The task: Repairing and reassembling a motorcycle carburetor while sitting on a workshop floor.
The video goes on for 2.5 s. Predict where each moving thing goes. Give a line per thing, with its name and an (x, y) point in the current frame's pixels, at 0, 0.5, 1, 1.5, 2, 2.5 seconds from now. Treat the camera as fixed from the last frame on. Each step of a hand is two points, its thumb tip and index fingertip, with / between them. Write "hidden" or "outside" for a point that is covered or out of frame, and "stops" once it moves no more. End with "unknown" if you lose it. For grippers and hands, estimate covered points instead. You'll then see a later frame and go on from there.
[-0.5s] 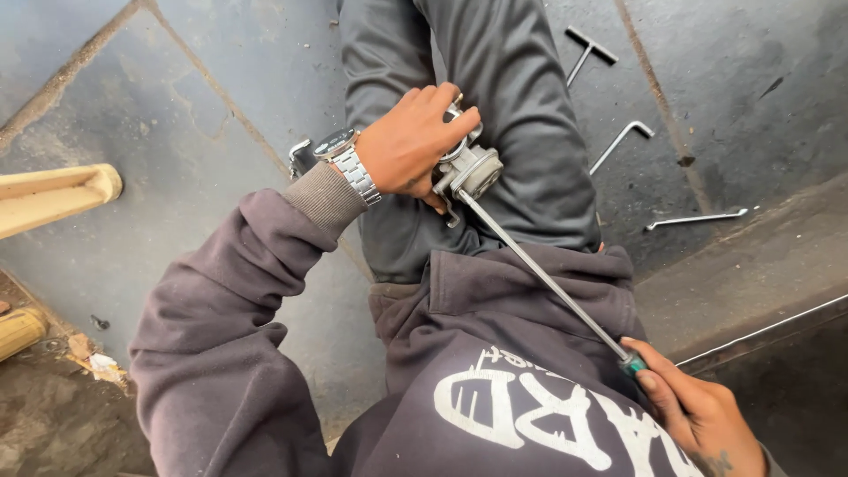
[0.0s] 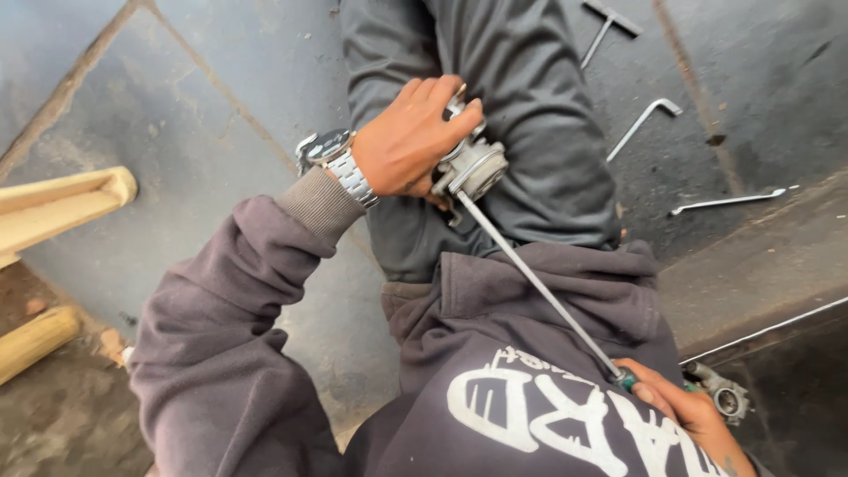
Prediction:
gray metal carburetor: (466, 156) (466, 152) (461, 141) (497, 160) (488, 159) (489, 161)
long green-handled screwdriver: (564, 318) (563, 313) (619, 257) (595, 288) (589, 283) (586, 287)
left hand: (437, 185)/(477, 104) (435, 182)/(476, 101) (474, 191)/(415, 123) (480, 188)/(506, 141) stops
right hand: (636, 387)/(617, 368) (642, 392)/(621, 371) (649, 362)/(660, 335) (648, 376)/(654, 333) (649, 367)/(657, 323) (645, 367)/(656, 324)

